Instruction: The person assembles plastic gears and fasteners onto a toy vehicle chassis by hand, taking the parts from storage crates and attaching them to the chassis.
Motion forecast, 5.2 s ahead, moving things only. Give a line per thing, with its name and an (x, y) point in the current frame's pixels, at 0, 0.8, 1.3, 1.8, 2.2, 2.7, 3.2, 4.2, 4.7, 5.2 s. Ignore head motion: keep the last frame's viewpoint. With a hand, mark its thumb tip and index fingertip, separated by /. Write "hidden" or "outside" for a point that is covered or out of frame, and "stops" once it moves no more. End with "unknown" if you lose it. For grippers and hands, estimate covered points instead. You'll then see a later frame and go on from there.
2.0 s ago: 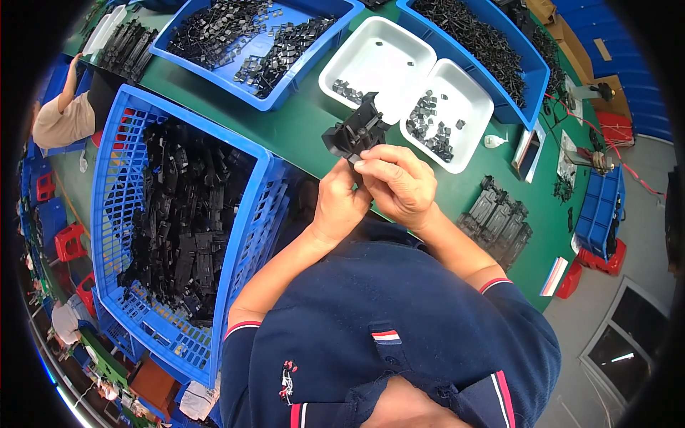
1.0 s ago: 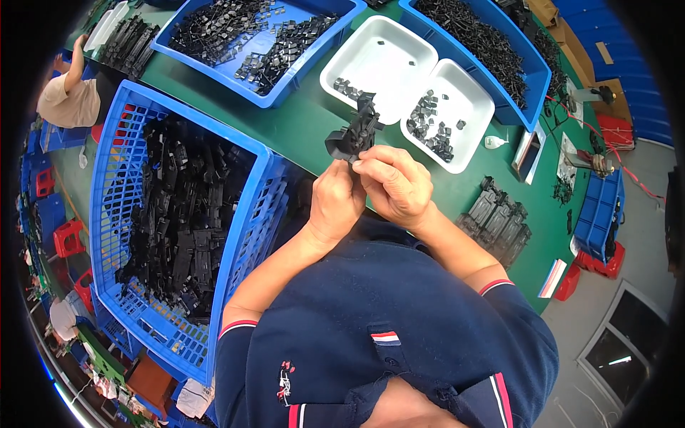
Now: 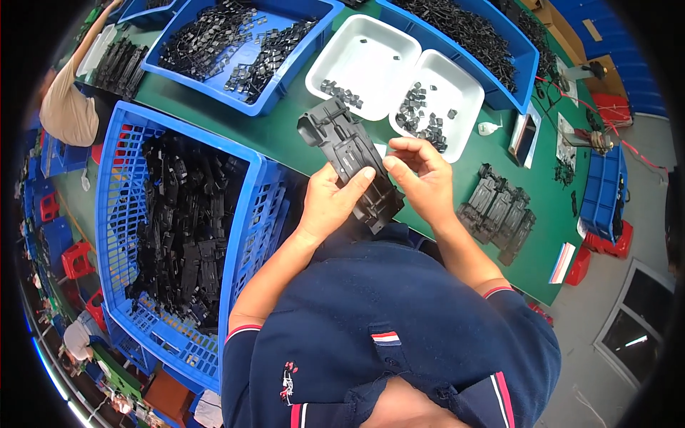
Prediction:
black toy car chassis: (351, 160) (493, 184) (478, 181) (481, 191) (497, 194) hidden hidden (493, 203) stops
black toy car chassis: hidden hidden hidden hidden hidden hidden (221, 209) (154, 249) (274, 166) (348, 174)
left hand: (368, 171)/(368, 165) (482, 196)/(473, 197) (426, 197)/(416, 185) (364, 190)/(359, 177) (199, 173)/(210, 159) (256, 232)/(242, 223) (230, 217)/(215, 212) (142, 258)/(167, 238) (270, 167)/(262, 146) (347, 162)/(350, 149)
right hand: (388, 162)/(392, 143) (448, 207)/(475, 195) (447, 185)/(468, 192) (459, 199)/(479, 206) (478, 193)/(496, 193) (436, 141)/(447, 132) (449, 135)/(453, 135) (452, 127)/(451, 120) (441, 123)/(440, 115) (420, 141)/(414, 136)

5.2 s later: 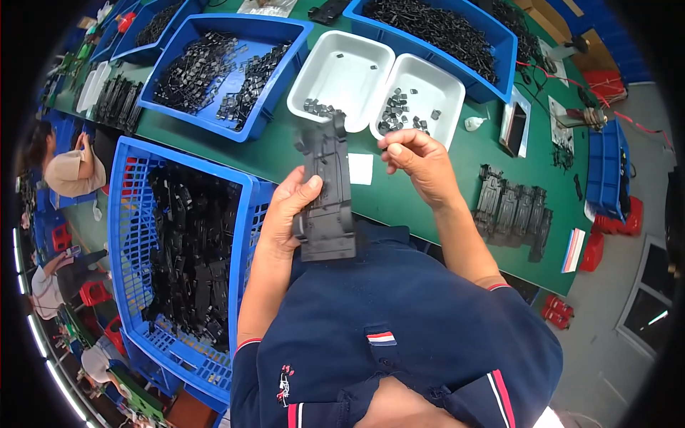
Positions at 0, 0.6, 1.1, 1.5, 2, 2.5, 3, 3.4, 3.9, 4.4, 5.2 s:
black toy car chassis: (325, 187) (306, 157) (288, 167) (271, 170) (320, 202) (318, 221) (307, 185) (320, 187) (328, 192) (329, 191) (297, 166)
left hand: (321, 176)/(327, 163) (301, 189)/(306, 167) (310, 175)/(308, 155) (287, 172)/(289, 158) (314, 219)/(317, 188) (302, 195)/(338, 188) (308, 184)/(305, 166) (326, 188)/(320, 174) (330, 190)/(328, 178) (332, 189)/(329, 177) (306, 167)/(291, 148)
right hand: (392, 146)/(388, 142) (379, 142)/(372, 140) (357, 164)/(353, 165) (370, 155)/(365, 155) (380, 149)/(373, 148) (352, 159)/(347, 158) (374, 146)/(369, 143) (379, 163)/(375, 158) (372, 172)/(369, 168) (372, 168)/(368, 163) (374, 170)/(374, 166)

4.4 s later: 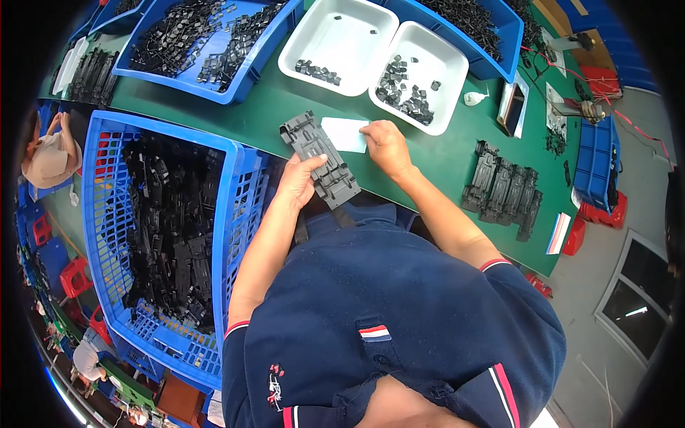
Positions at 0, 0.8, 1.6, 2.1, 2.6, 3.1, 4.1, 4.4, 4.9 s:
black toy car chassis: (320, 159) (291, 131) (294, 127) (300, 134) (309, 143) (287, 133) (278, 147) (308, 153) (321, 159)
small black plastic clip: hidden hidden hidden hidden hidden hidden (403, 93) (364, 129) (358, 130)
left hand: (324, 157)/(321, 144) (302, 131)/(285, 110) (318, 134)/(297, 111) (331, 143)/(313, 113) (337, 150)/(324, 120) (312, 138)/(292, 112) (284, 148)/(266, 126) (310, 150)/(304, 136) (325, 154)/(318, 142)
right hand: (367, 137)/(363, 131) (376, 138)/(375, 133) (362, 133)/(365, 126) (363, 132)/(365, 126) (360, 132)/(361, 128) (365, 130)/(362, 126) (404, 95)/(402, 93) (365, 130)/(363, 129) (361, 129)/(361, 129)

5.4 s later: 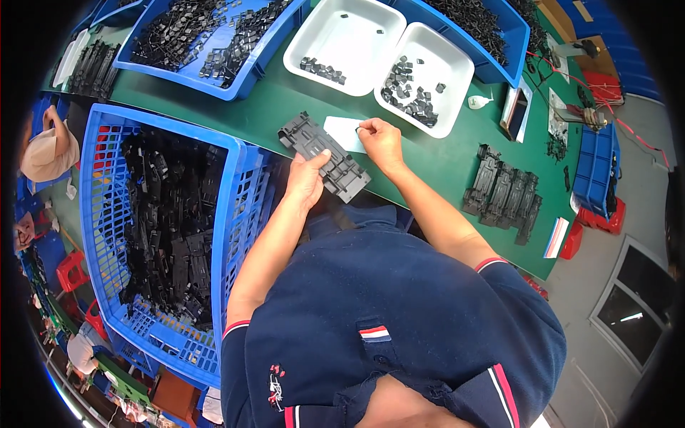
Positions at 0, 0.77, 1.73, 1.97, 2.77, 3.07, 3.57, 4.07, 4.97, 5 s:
black toy car chassis: (324, 157) (312, 129) (316, 106) (318, 105) (316, 108) (317, 109) (316, 109) (315, 110) (300, 149) (298, 151)
small black plastic clip: (359, 129) (364, 154) (358, 160) (357, 160) (357, 162) (357, 163) (358, 164) (356, 163) hidden hidden
left hand: (329, 153)/(322, 138) (317, 126)/(312, 110) (332, 111)/(320, 88) (336, 112)/(326, 90) (333, 114)/(320, 93) (335, 115)/(321, 93) unknown
right hand: (362, 130)/(362, 127) (371, 162)/(370, 155) (370, 170)/(365, 162) (370, 169)/(364, 162) (371, 169)/(365, 165) (372, 169)/(365, 165) (372, 170)/(366, 166) (370, 169)/(362, 165) (337, 69)/(334, 67) (335, 71)/(332, 68)

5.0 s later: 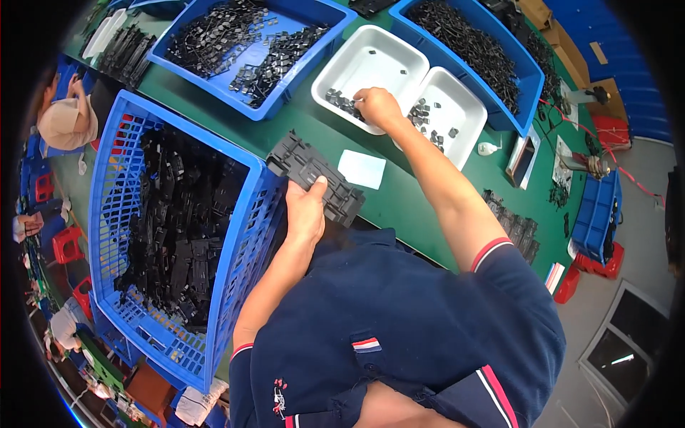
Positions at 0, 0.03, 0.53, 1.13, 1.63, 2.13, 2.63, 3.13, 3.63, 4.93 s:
black toy car chassis: (316, 178) (314, 179) (320, 182) (340, 190) (341, 189) (342, 188) (355, 172) (357, 169) (359, 169) (353, 167)
small black plastic clip: hidden hidden (372, 92) (381, 166) (375, 165) (376, 161) (378, 158) (381, 156) (383, 155) (377, 150)
left hand: (325, 178)/(314, 158) (324, 179)/(312, 160) (328, 179)/(322, 164) (344, 184)/(343, 172) (346, 183)/(344, 173) (347, 186)/(345, 173) (365, 187)/(361, 167) (370, 188)/(365, 165) (371, 187)/(366, 165) (363, 186)/(362, 162)
right hand: (358, 104)/(356, 101) (357, 105)/(354, 101) (369, 94)/(369, 89) (382, 169)/(382, 165) (379, 167)/(377, 163) (382, 165)/(380, 161) (385, 165)/(386, 162) (386, 165)/(389, 162) (389, 163)/(390, 158) (385, 161)/(383, 157)

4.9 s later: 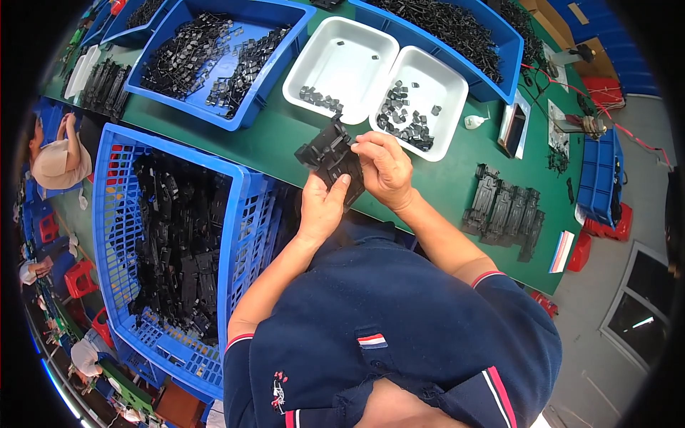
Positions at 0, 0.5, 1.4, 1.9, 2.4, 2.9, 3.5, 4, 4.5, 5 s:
black toy car chassis: (333, 160) (331, 163) (325, 168) (320, 165) (317, 163) (317, 164) (321, 167) (325, 169) (325, 183) (320, 187)
small black plastic clip: (352, 140) (350, 142) (331, 136) (326, 136) (327, 137) (330, 142) (336, 146) (335, 143) hidden hidden
left hand: (346, 178)/(341, 154) (346, 178)/(341, 162) (336, 174)/(328, 152) (332, 173)/(324, 151) (332, 172)/(324, 152) (332, 175)/(326, 159) (335, 181)/(328, 165) (337, 179)/(330, 159) (323, 179)/(321, 162) (316, 182)/(316, 166)
right hand: (363, 150)/(358, 146) (361, 150)/(355, 146) (340, 144)/(338, 131) (338, 144)/(332, 136) (342, 146)/(334, 138) (344, 149)/(336, 144) (348, 154)/(341, 149) (345, 150)/(341, 139) (337, 104)/(339, 97) (340, 93)/(342, 91)

